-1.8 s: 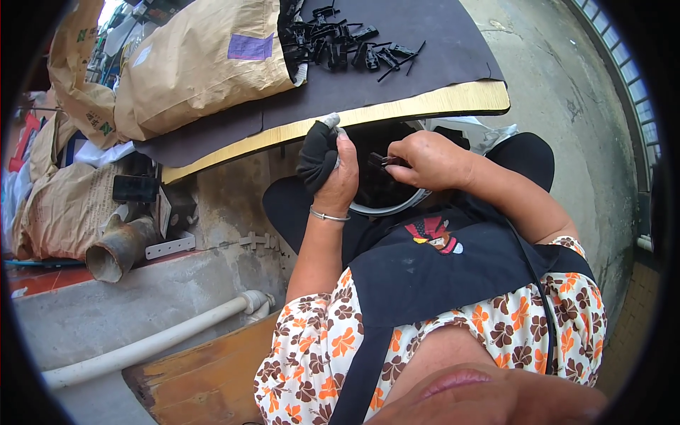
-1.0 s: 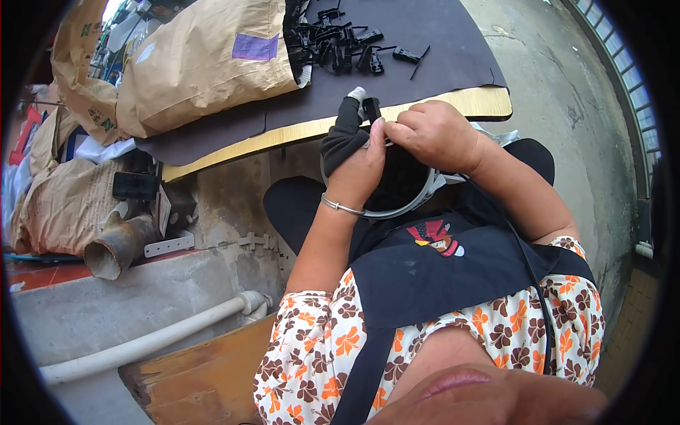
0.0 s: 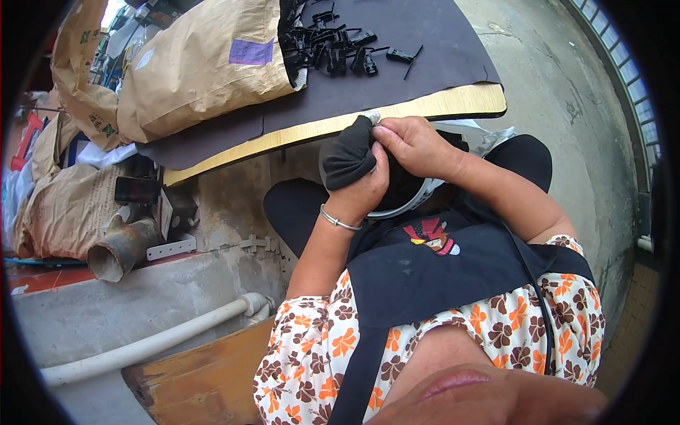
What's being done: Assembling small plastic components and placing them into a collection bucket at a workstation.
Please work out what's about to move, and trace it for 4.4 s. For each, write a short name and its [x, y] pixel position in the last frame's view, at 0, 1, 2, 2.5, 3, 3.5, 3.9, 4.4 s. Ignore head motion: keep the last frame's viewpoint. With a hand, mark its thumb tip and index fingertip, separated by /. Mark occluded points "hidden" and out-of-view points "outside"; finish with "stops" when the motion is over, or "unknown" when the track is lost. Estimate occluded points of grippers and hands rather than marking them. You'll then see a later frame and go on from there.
small metal trimming tool: hidden [384, 130] [409, 84] [400, 102] [391, 121] [381, 140] [385, 125] hidden
black plastic part with sprue: [399, 56] [399, 56] [383, 80] [374, 128] hidden hidden hidden hidden
left hand: [377, 142]/[374, 121] [374, 149]/[382, 139] [350, 127]/[349, 113] [376, 140]/[374, 117] [378, 141]/[373, 120] [356, 131]/[350, 108] [375, 141]/[376, 121] [373, 147]/[372, 135]
right hand: [374, 131]/[380, 141] [379, 137]/[394, 138] [405, 87]/[402, 81] [377, 143]/[391, 135] [377, 132]/[383, 136] [389, 144]/[385, 138] [380, 138]/[389, 138] [369, 138]/[382, 143]

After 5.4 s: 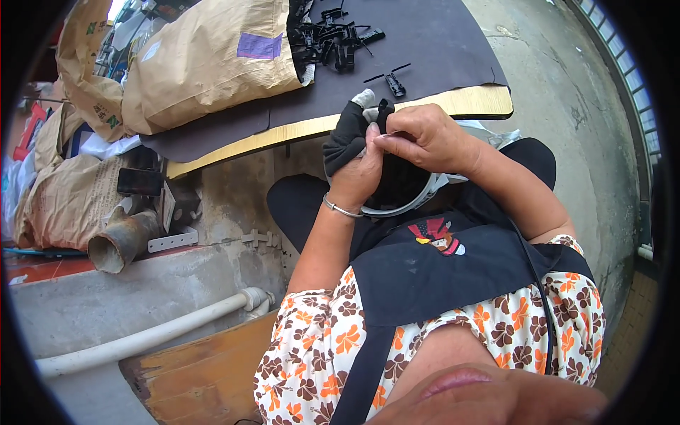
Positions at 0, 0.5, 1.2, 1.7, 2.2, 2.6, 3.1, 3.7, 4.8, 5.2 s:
small metal trimming tool: hidden [393, 109] hidden hidden [386, 144] [393, 125] [394, 130] [396, 135] hidden hidden
black plastic part with sprue: [386, 113] [390, 120] [376, 127] hidden hidden hidden hidden hidden hidden hidden
black plastic part with sprue: [395, 86] [395, 86] [395, 86] [395, 86] [395, 86] [395, 86] [395, 86] [374, 135] hidden hidden
left hand: [377, 124]/[368, 100] [405, 145]/[398, 116] [387, 139]/[381, 113] [385, 143]/[382, 119] [369, 140]/[362, 112] [384, 146]/[387, 125] [380, 149]/[382, 139] [363, 136]/[351, 104] [383, 140]/[381, 117] [384, 138]/[383, 115]
right hand: [380, 141]/[399, 137] [381, 121]/[395, 111] [384, 129]/[393, 132] [381, 130]/[391, 138] [396, 148]/[392, 141] [388, 138]/[394, 135] [375, 140]/[388, 146] [396, 147]/[395, 129] [381, 129]/[390, 134] [385, 128]/[391, 134]

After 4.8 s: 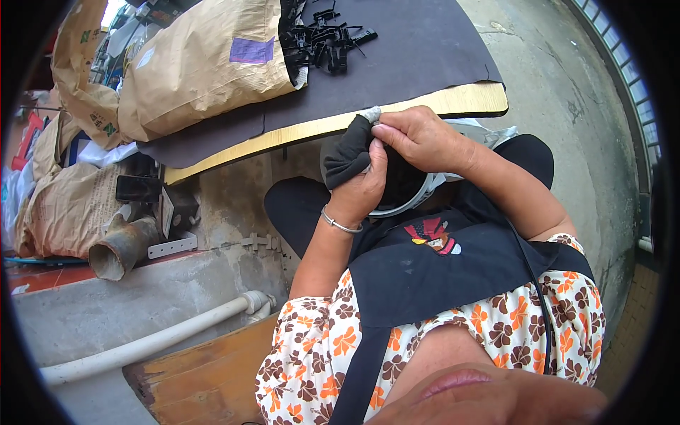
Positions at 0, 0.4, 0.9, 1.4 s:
left hand: [379, 141]/[376, 118] [380, 139]/[378, 116] [355, 132]/[354, 112] [366, 140]/[373, 130]
right hand: [376, 130]/[386, 135] [380, 129]/[387, 135] [389, 147]/[385, 140] [376, 137]/[383, 137]

